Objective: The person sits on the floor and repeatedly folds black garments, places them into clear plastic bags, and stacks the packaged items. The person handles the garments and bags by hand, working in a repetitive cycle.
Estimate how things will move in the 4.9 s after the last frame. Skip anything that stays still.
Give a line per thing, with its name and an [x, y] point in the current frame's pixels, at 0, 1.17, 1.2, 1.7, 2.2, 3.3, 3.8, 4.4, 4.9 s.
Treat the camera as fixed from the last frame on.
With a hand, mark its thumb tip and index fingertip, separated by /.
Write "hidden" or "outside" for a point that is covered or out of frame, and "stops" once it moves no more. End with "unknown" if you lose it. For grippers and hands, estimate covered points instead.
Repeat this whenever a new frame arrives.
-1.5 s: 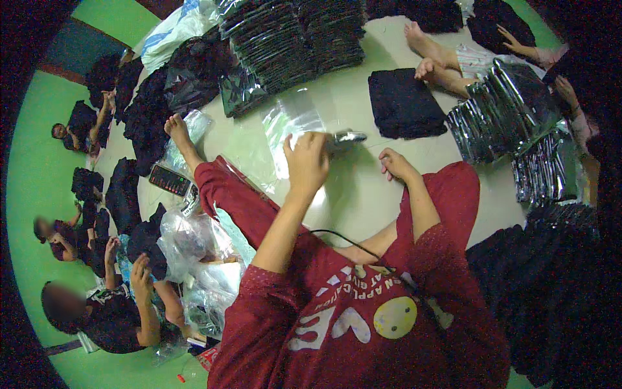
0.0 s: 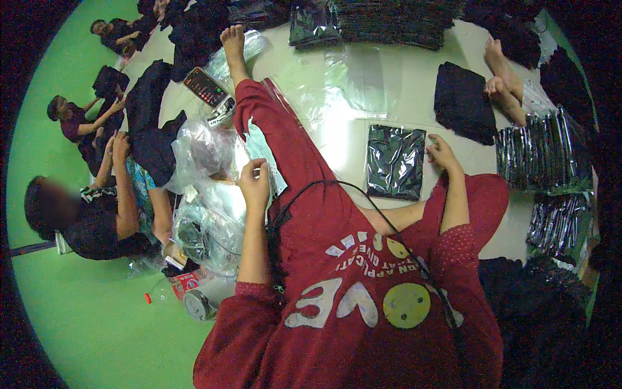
left hand: [265, 164]/[264, 162] [287, 183]/[281, 177] [287, 183]/[281, 177] [285, 181]/[279, 177] [280, 177]/[276, 176] [371, 134]/[370, 135] [356, 123]/[348, 120] [385, 127]/[376, 111] [386, 149]/[378, 141]

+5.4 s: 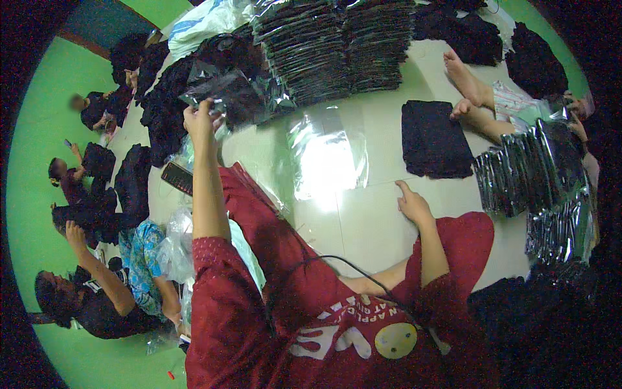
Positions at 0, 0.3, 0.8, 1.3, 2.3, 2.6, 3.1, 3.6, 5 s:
black garment packaged in clear plastic: [220, 94] [263, 91] stops
clear plastic bag: [328, 153] [328, 153] [328, 153] [328, 153] [329, 152] [334, 155] [329, 167] [349, 223] [386, 220]
left hand: [208, 100]/[205, 103] [249, 106]/[253, 105] [258, 111]/[267, 115] [272, 115]/[276, 111] [330, 171]/[326, 170] [313, 163]/[310, 161] [296, 168]/[302, 177] [370, 214]/[366, 205] [382, 247]/[389, 254]
right hand: [402, 200]/[399, 184] [400, 201]/[400, 184] [402, 199]/[401, 183] [404, 198]/[402, 181] [400, 196]/[399, 181] [402, 195]/[400, 181] [397, 205]/[391, 189] [379, 215]/[377, 189] [376, 235]/[362, 223]

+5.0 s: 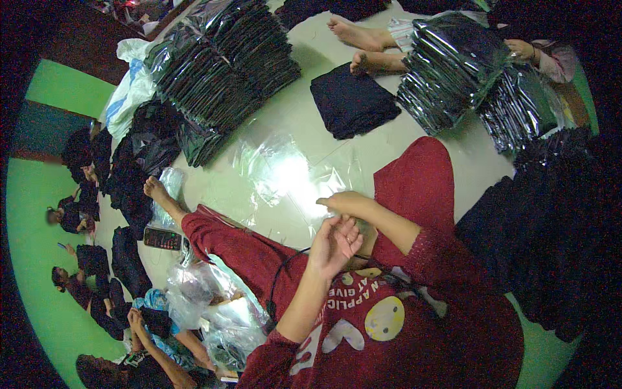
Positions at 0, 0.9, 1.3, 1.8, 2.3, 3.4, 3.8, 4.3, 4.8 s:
left hand: [334, 214]/[344, 218] [495, 379]/[553, 341] [518, 364]/[570, 319] [513, 369]/[570, 321] [511, 373]/[571, 320] [232, 335]/[223, 236] [119, 323]/[66, 225] unknown

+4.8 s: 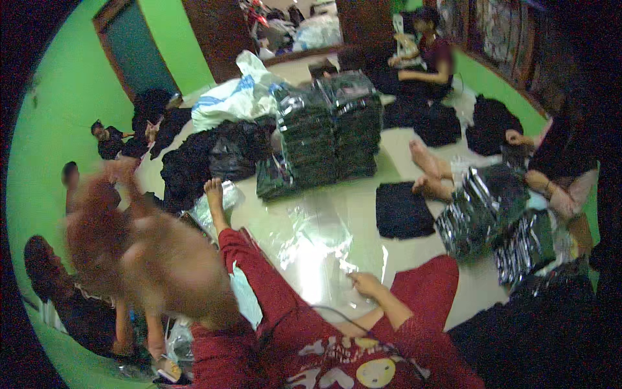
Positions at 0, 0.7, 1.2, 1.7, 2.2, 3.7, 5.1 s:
clear plastic bag: [356, 271] [351, 282] [346, 280] [348, 286] [341, 277] [336, 270] [349, 271]
folded black garment: [404, 208] [404, 208] [404, 208] [405, 208] [330, 224] [340, 306] [324, 297]
left hand: [121, 280]/[80, 205] [380, 218]/[380, 216] [383, 211]/[378, 212] [397, 209]/[383, 197] [311, 230]/[311, 212] [314, 318]/[333, 308] [307, 312]/[315, 298]
right hand: [356, 284]/[346, 274] [347, 287]/[344, 284] [336, 293]/[333, 290] [332, 300]/[330, 299] [338, 293]/[333, 288] [355, 277]/[346, 266] [351, 279]/[341, 269]

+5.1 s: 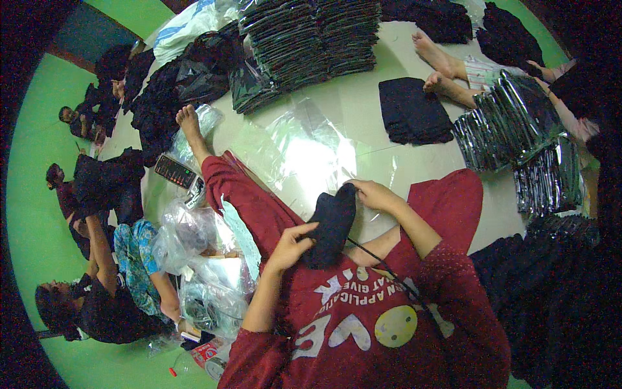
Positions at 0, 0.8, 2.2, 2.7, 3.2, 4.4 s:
clear plastic bag: [356, 184] [334, 172] [328, 159] [330, 160] [332, 159] [342, 141]
folded black garment: [329, 226] [341, 225] [337, 191] [338, 192] [337, 187] [346, 157]
left hand: [312, 242]/[320, 224] [328, 235]/[336, 218] [329, 207]/[329, 191] [333, 208]/[333, 192] [329, 199]/[330, 185] [344, 172]/[335, 153]
right hand: [359, 194]/[346, 183] [361, 185]/[345, 173] [381, 175]/[377, 159] [369, 180]/[367, 176] [362, 179]/[362, 185] [367, 183]/[365, 182]

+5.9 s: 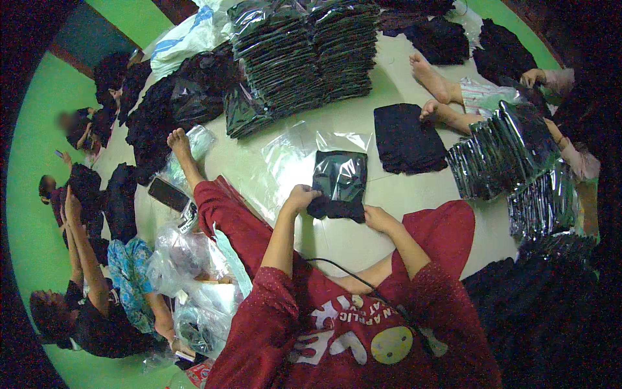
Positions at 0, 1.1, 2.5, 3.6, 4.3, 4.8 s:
clear plastic bag: [341, 168] [336, 174] [334, 183] [339, 175] stops
folded black garment: [339, 185] [338, 187] [332, 175] [339, 170] stops
left hand: [318, 192]/[311, 194] [313, 211]/[309, 215] [359, 172]/[344, 149] [364, 209]/[363, 199] [364, 218]/[364, 214] [358, 224]/[360, 212]
right hand: [362, 214]/[359, 212] [364, 209]/[362, 206] [372, 220]/[371, 223] [379, 262]/[374, 259] [381, 198]/[369, 187] [364, 197]/[363, 198]

